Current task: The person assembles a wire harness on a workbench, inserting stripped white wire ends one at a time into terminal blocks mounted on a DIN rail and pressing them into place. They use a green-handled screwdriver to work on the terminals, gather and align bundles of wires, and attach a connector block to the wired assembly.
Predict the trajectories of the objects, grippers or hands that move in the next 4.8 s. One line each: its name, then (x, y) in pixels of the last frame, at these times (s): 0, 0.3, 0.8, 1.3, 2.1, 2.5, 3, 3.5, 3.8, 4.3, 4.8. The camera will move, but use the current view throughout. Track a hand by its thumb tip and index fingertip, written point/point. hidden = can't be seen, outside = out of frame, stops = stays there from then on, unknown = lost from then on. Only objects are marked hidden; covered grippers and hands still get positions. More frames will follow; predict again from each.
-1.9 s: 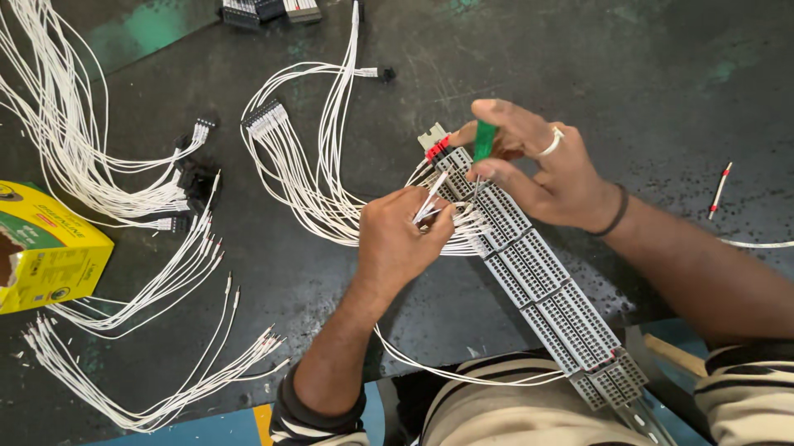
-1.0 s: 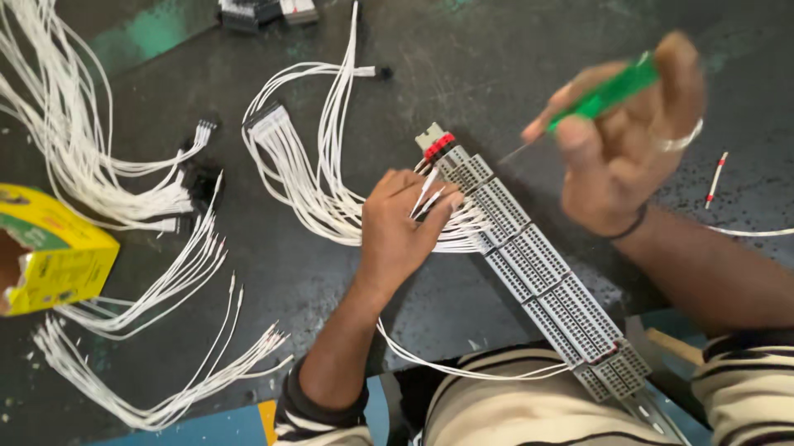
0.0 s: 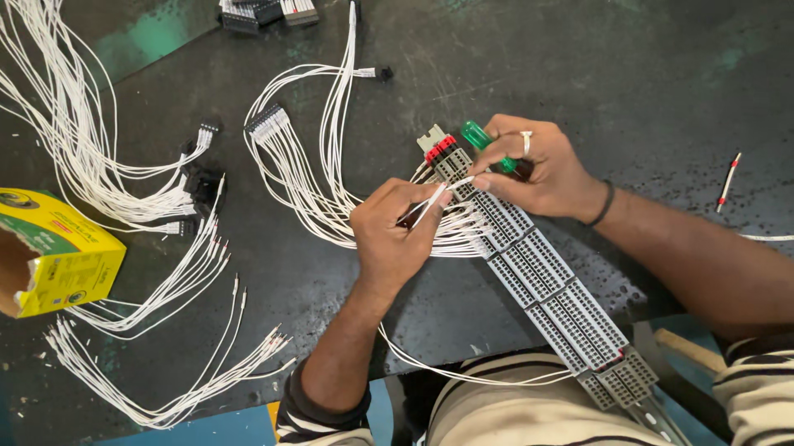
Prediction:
green-handled screwdriver: (502, 160) (504, 162) (500, 175) (494, 151) (466, 191) (461, 190) (484, 178) (510, 166) (504, 162) (519, 140) (496, 176)
left hand: (444, 196)/(437, 186) (445, 194)/(440, 186) (457, 221)/(453, 203) (465, 232)/(459, 222) (465, 219)/(456, 206) (469, 211)/(453, 202) (464, 214)/(458, 203) (482, 225)/(472, 211) (470, 222)/(467, 207) (478, 235)/(472, 227) (481, 244)/(472, 240)
right hand: (478, 185)/(476, 169) (477, 185)/(475, 170) (486, 194)/(476, 184) (496, 171)/(497, 103) (469, 206)/(453, 174) (463, 204)/(443, 170) (477, 211)/(461, 192) (510, 221)/(498, 195) (496, 212)/(493, 191) (521, 162)/(497, 143) (498, 191)/(489, 136)

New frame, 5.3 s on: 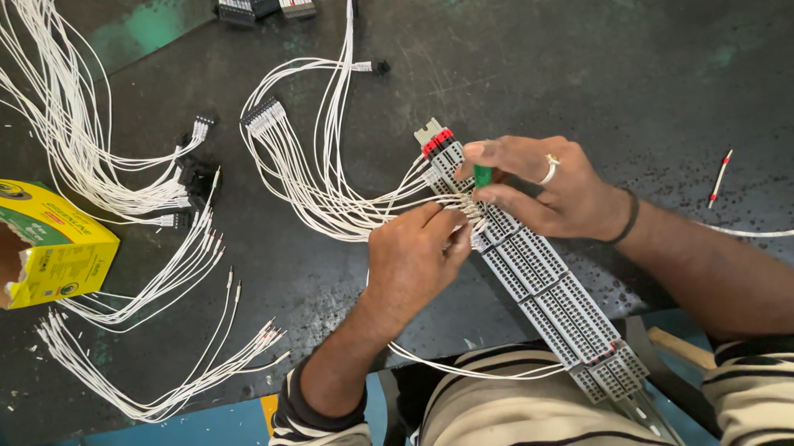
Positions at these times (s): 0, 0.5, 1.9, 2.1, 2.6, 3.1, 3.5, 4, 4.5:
green-handled screwdriver: (481, 178) hidden (496, 184) (505, 184) (499, 185) (504, 187) (502, 188) (522, 186) (508, 193)
left hand: (468, 232)/(461, 226) (481, 238)/(471, 233) (497, 286)/(434, 225) stops
right hand: (484, 196)/(472, 150) (483, 214)/(482, 195) (506, 196)/(528, 148) (510, 197)/(539, 146) (510, 199)/(529, 147) (513, 198)/(535, 146) (511, 196)/(536, 144) (523, 199)/(553, 143) (514, 201)/(530, 145)

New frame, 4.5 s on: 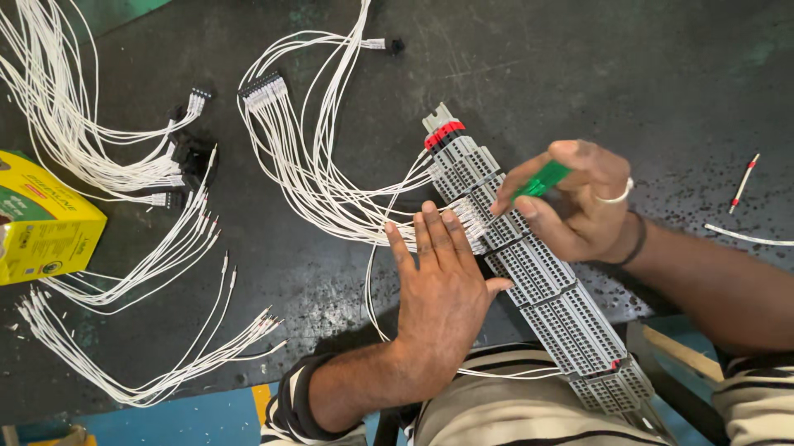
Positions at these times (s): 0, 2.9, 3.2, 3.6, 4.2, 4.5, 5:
green-handled screwdriver: (531, 188) hidden hidden (543, 113) stops
white wire harness with black connector: (310, 191) (309, 146) stops
white wire harness with beige connector: hidden outside (538, 254) (573, 253) (423, 144) (389, 205) (407, 199)
DIN rail with grey terminal blocks: (536, 269) (541, 220) stops
left hand: (509, 284)/(446, 215) outside (359, 173)/(355, 165) (383, 173)/(376, 166) (161, 167)/(135, 165) (141, 169)/(129, 164) (181, 161)/(197, 127)
right hand: (532, 196)/(559, 137) (491, 95)/(524, 75) (467, 167)/(475, 112) (458, 282)/(432, 176) (732, 21)/(650, 88) (658, 75)/(594, 122) outside

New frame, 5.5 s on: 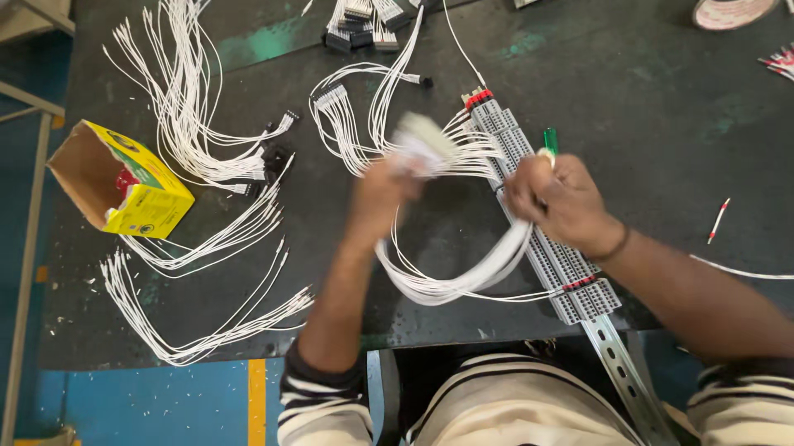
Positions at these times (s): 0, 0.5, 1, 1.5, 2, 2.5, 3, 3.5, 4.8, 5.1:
white wire harness with beige connector: (437, 289) (462, 316) (467, 325) (467, 333) stops
left hand: (409, 158)/(409, 169) (454, 196)/(468, 200) (471, 206)/(476, 192) (463, 202)/(454, 176) (466, 205)/(456, 190) (465, 208)/(462, 188) (469, 210)/(466, 190) (472, 214)/(468, 191) (477, 220)/(474, 194) (481, 222)/(477, 195)
right hand: (540, 157)/(531, 190) (547, 155)/(533, 180) (505, 191)/(496, 157) (499, 196)/(481, 168) (490, 208)/(471, 177) (497, 197)/(477, 171) (501, 191)/(483, 166) (499, 191)/(480, 166) stops

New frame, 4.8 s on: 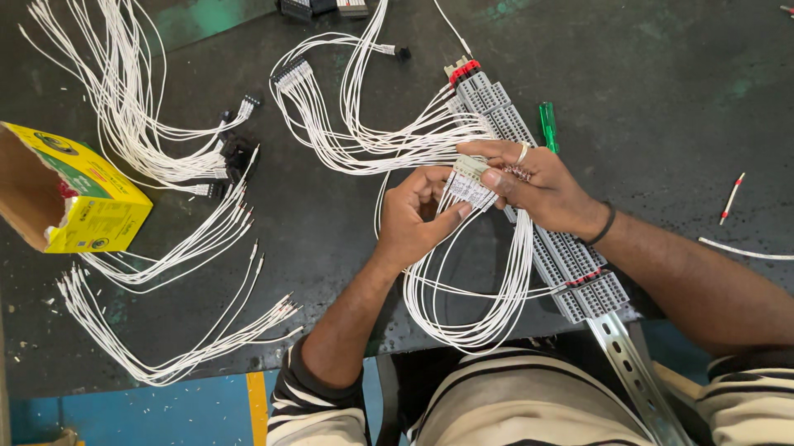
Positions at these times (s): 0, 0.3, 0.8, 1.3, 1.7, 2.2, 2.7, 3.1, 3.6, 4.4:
white wire harness with beige connector: (464, 336) (464, 336) (463, 336) (462, 337) (464, 337) (378, 200) (382, 243) (354, 221) (322, 221) (326, 226)
left hand: (467, 208)/(462, 179) (472, 210)/(466, 180) (474, 214)/(468, 181) (469, 209)/(463, 176) (461, 197)/(455, 165) (464, 203)/(448, 178) (415, 168)/(406, 146) (449, 177)/(431, 151) (489, 214)/(475, 200) (500, 228)/(499, 214)
right hand: (487, 178)/(464, 148) (486, 177)/(462, 149) (484, 179)/(461, 149) (485, 175)/(463, 146) (486, 180)/(464, 148) (530, 110)/(513, 101) (531, 110)/(515, 103) (560, 111)/(531, 148) (490, 168)/(475, 169) (525, 261)/(450, 195)

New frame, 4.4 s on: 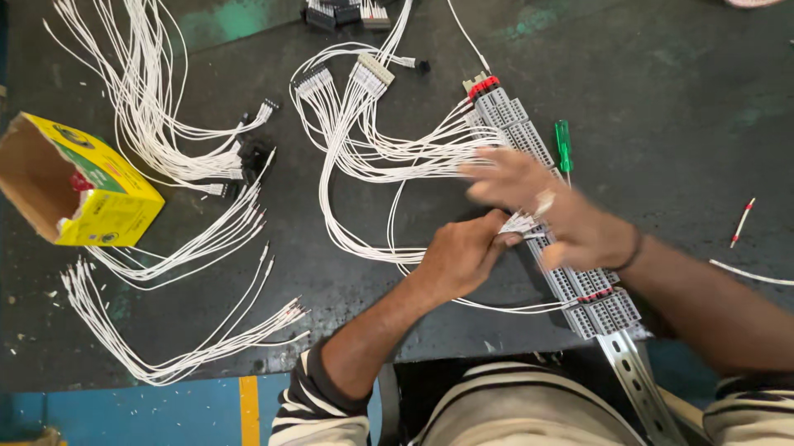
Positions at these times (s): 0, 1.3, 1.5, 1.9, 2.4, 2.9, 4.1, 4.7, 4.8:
green-handled screwdriver: (566, 161) (566, 161) (566, 161) (566, 161) (553, 153) (566, 143) (545, 183) (559, 173) (557, 175)
white wire harness with beige connector: (337, 232) (324, 224) (326, 225) (324, 222) (324, 221) stops
left hand: (510, 241)/(510, 227) (475, 208)/(471, 201) (478, 209)/(474, 201) (482, 225)/(470, 224) (482, 227)/(482, 213) (486, 225)/(485, 212) (493, 221)/(483, 210) (486, 215)/(476, 204) (487, 215)/(478, 205)
right hand: (541, 274)/(467, 206) (506, 205)/(506, 192) (507, 203)/(504, 191) (539, 171)/(553, 139) (542, 153)/(544, 115) (554, 159)/(564, 116) (504, 202)/(499, 175) (526, 198)/(517, 193) (522, 210)/(517, 200)

